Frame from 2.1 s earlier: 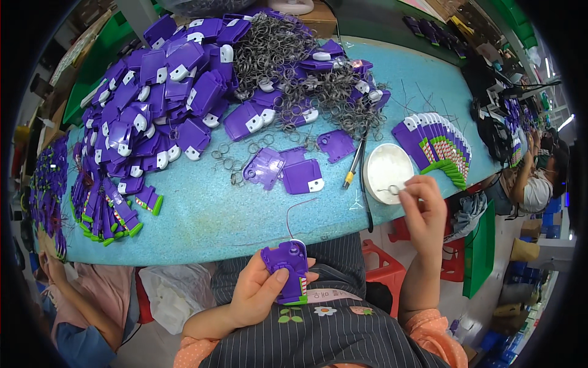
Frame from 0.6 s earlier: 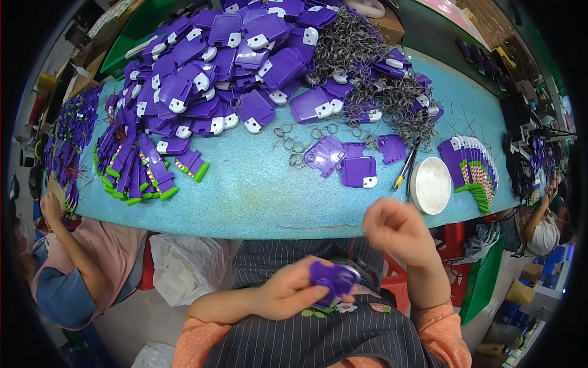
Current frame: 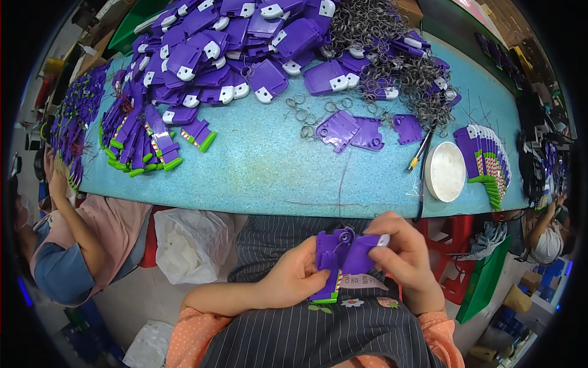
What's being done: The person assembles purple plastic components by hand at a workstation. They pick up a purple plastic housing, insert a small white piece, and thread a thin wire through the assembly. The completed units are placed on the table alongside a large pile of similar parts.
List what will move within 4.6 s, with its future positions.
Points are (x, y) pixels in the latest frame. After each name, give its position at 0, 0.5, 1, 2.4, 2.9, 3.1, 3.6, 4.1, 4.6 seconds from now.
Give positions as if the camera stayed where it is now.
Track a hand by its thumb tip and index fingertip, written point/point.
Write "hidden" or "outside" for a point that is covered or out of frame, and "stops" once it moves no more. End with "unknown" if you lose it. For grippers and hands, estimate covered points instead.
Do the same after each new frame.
purple housing base half: (334, 249) (331, 253) (345, 267) (347, 248) (402, 241) (498, 162) (471, 145) hidden hidden
purple housing cover with white tip: (364, 254) (342, 253) (348, 259) (348, 243) (403, 236) (499, 161) (471, 143) (467, 138) (467, 138)
purple slide with green end and wire: (326, 286) (331, 289) (338, 284) hidden (392, 246) (486, 191) (481, 179) (475, 165) (475, 165)
purple housing base half: hidden hidden hidden hidden hidden hidden hidden (355, 216) (197, 155)
purple housing cover with white tip: (267, 80) (267, 80) (267, 80) (267, 80) (267, 80) (269, 78) (287, 117) (360, 215) (366, 202)
left hand: (329, 274)/(340, 238) (342, 274)/(349, 248) (342, 274)/(346, 254) (346, 248)/(346, 232) (346, 242)/(339, 200) (263, 113)/(271, 78) (284, 136)/(289, 114) (342, 237)/(348, 197) (196, 162)/(194, 150)
right hand: (372, 251)/(368, 235) (349, 251)/(347, 227) (360, 262)/(369, 251) (347, 247)/(346, 234) (410, 241)/(414, 228) (499, 181)/(505, 174) (476, 151)/(490, 145) (346, 243)/(367, 188) (330, 204)/(328, 153)

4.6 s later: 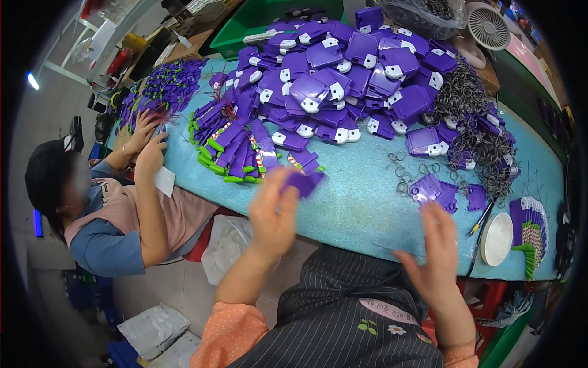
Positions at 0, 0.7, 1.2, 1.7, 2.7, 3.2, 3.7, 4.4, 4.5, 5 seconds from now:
purple housing base half: (302, 183) (359, 233) (334, 214) (400, 235) (398, 267) (400, 273) (406, 281) (393, 253) (392, 253) (388, 255)
purple housing cover with white tip: (434, 254) (441, 240) stops
purple slide with green end and wire: (306, 162) (375, 222) (376, 225) (418, 274) (398, 290) (401, 292) (392, 309) (395, 283) (394, 284) (390, 280)
purple slide with green end and wire: hidden (350, 207) (369, 219) stops
left hand: (301, 190)/(300, 178) (355, 239)/(353, 228) (333, 220)/(340, 209) (392, 243)/(405, 229) (393, 280)/(407, 260) (397, 284)/(410, 267) (401, 289)/(409, 269) (392, 270)/(400, 248) (391, 270)/(400, 247) (388, 270)/(391, 250)
right hand: (404, 252)/(417, 210) (378, 249)/(381, 213) (374, 256)/(380, 219) (427, 300)/(427, 281) (420, 270)/(426, 261) (427, 269)/(431, 266) (450, 223)/(458, 215) (402, 263)/(402, 255) (399, 261)/(400, 254) (401, 261)/(404, 251)

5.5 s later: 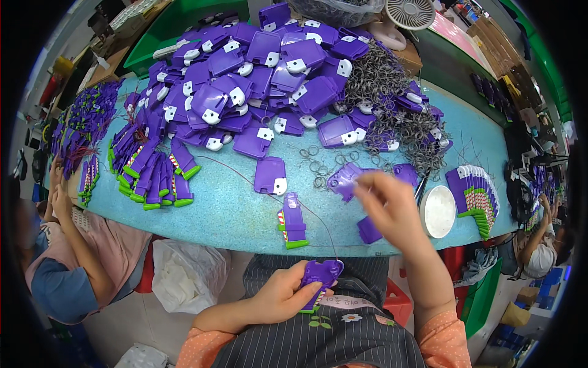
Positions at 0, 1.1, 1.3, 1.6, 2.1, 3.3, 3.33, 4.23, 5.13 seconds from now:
purple housing base half: (322, 272) (328, 266) (335, 268) (351, 266) (371, 267) (342, 283) (341, 282) (354, 289) (348, 269)
purple housing cover with white tip: (369, 230) (369, 230) (369, 230) (369, 230) (369, 230) (351, 282) (351, 282) (355, 285) (348, 266)
purple slide with green end and wire: (312, 298) (332, 292) (337, 292) (348, 294) (362, 295) (340, 314) (339, 314) hidden (362, 285)
metal torsion spring: hidden (384, 233) (447, 230) (454, 229) (387, 268) hidden hidden hidden hidden
left hand: (317, 284)/(327, 269) (328, 280)/(337, 260) (333, 282)/(345, 262) (348, 282)/(360, 260) (364, 283)/(376, 261) (346, 305)/(355, 277) (345, 305)/(355, 277) (353, 295)/(360, 280) (349, 271)/(351, 262)
right hand: (362, 193)/(359, 188) (389, 240)/(394, 235) (448, 238)/(450, 238) (455, 238)/(455, 239) (393, 274)/(394, 269) (360, 282)/(358, 266) (360, 282)/(357, 266) (362, 295)/(371, 282) (358, 284)/(363, 280)

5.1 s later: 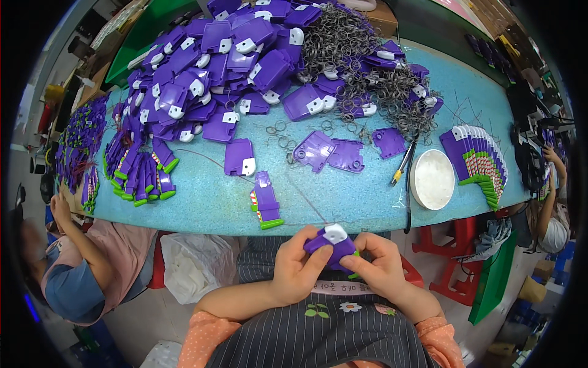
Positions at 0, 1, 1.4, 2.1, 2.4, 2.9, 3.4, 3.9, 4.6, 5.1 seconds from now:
purple housing base half: (329, 247) (457, 146) hidden hidden hidden hidden hidden hidden hidden hidden
purple housing cover with white tip: (330, 244) (456, 144) stops
purple slide with green end and wire: (347, 264) (465, 169) stops
purple housing base half: hidden hidden hidden (319, 239) (309, 226) (188, 162) (260, 196) (287, 218) (310, 234) (329, 254)
purple housing cover with white tip: (240, 157) (242, 155) (302, 223) (323, 238) (315, 225) (338, 195) stops
purple slide with green end and wire: (266, 201) (266, 201) (266, 201) (266, 201) (266, 201) (266, 201) (364, 231) (292, 254) (307, 267) hidden
purple slide with green end and wire: hidden hidden hidden hidden hidden hidden (245, 169) (258, 177) stops
left hand: (327, 249)/(330, 239) (253, 163)/(234, 146) (277, 220)/(299, 209) (312, 232)/(336, 219) (302, 247)/(307, 213) (181, 164)/(175, 165) (245, 196)/(249, 184) (286, 222)/(299, 209) (308, 248)/(319, 227) (324, 259)/(329, 239)
right hand: (342, 263)/(350, 259) (460, 156)/(470, 153) (443, 170)/(465, 154) (314, 257)/(332, 206) (318, 247)/(318, 198) (289, 235)/(276, 189) (373, 263)/(379, 238) (355, 228)/(343, 205) (335, 228)/(334, 220) (335, 231)/(338, 238)

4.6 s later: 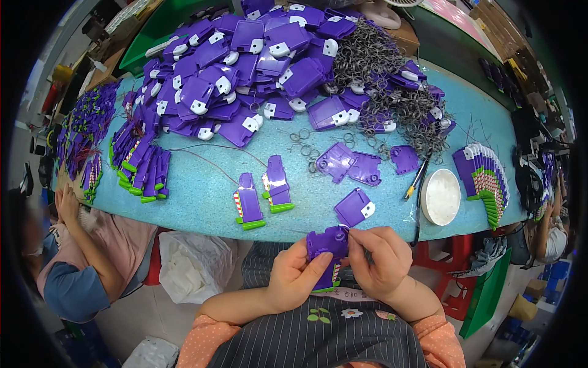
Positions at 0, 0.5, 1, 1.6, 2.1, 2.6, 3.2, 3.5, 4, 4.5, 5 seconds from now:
purple housing base half: (327, 244) (345, 264) (333, 247) (342, 254) (331, 266) (332, 257) (351, 256) (371, 254) (366, 287) (327, 265) (336, 274)
purple housing cover with white tip: (355, 207) (355, 207) (355, 207) (355, 207) (355, 207) (355, 207) (355, 207) (355, 207) (355, 207) (380, 232) (346, 273)
purple slide with green end and wire: (326, 276) hidden hidden (328, 282) (316, 292) (335, 290) (352, 288) (368, 288) (348, 308) (326, 302) (336, 305)
metal torsion spring: hidden hidden hidden hidden (354, 136) (453, 186) (455, 220) (391, 258) (378, 287) (336, 255) hidden
left hand: (325, 257)/(337, 237) (339, 269)/(345, 250) (331, 259)/(329, 237) (338, 266)/(347, 252) (321, 279)/(335, 263) (329, 271)/(339, 250) (346, 273)/(359, 250) (364, 274)/(377, 250) (351, 299)/(367, 286) (325, 287)/(333, 262) (342, 297)/(350, 269)
right hand: (353, 239)/(355, 232) (353, 242)/(354, 249) (345, 253)/(342, 234) (356, 261)/(352, 257) (367, 147)/(360, 138) (456, 192)/(456, 193) (461, 227)/(463, 224) (397, 264)/(399, 257) (388, 287)/(389, 276) (380, 231)/(387, 221) (353, 273)/(349, 255)

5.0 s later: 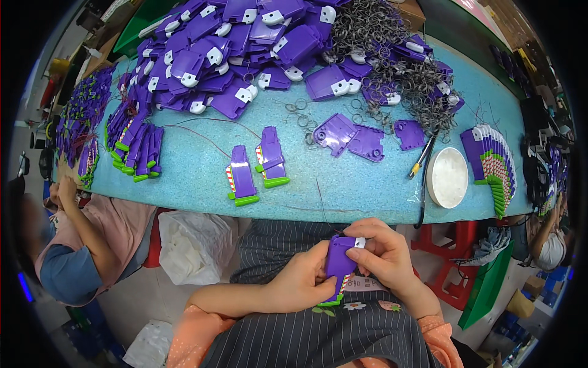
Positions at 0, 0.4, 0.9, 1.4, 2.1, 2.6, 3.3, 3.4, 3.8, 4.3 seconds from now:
purple housing base half: (334, 255) (349, 261) (346, 268) (340, 243) (350, 248) (378, 253) (474, 145) hidden hidden hidden
purple housing cover with white tip: (344, 255) (354, 257) (349, 263) (341, 237) (350, 244) (381, 249) (473, 143) stops
purple slide with green end and wire: (333, 290) (336, 291) (336, 284) (353, 260) hidden hidden (481, 166) (477, 168) stops
purple housing cover with white tip: (328, 82) (328, 82) (328, 82) (328, 82) (328, 82) (328, 82) (345, 119) (360, 191) (353, 225) (371, 188)
purple housing base half: hidden hidden hidden hidden hidden hidden hidden hidden (345, 225) (215, 191)
left hand: (340, 280)/(349, 250) (346, 273)/(348, 257) (338, 278)/(344, 260) (340, 252)/(345, 233) (349, 252)/(349, 239) (366, 264)/(376, 236) (333, 126)/(336, 111) (342, 185)/(355, 172) (333, 249)/(345, 210) (216, 191)/(228, 182)
right hand: (352, 255)/(348, 235) (364, 257)/(368, 242) (356, 273)/(368, 265) (356, 267)/(366, 247) (353, 253)/(352, 243) (377, 256)/(381, 243) (469, 158)/(485, 146) (422, 194)/(454, 159) (343, 248)/(364, 196) (317, 216)/(322, 163)

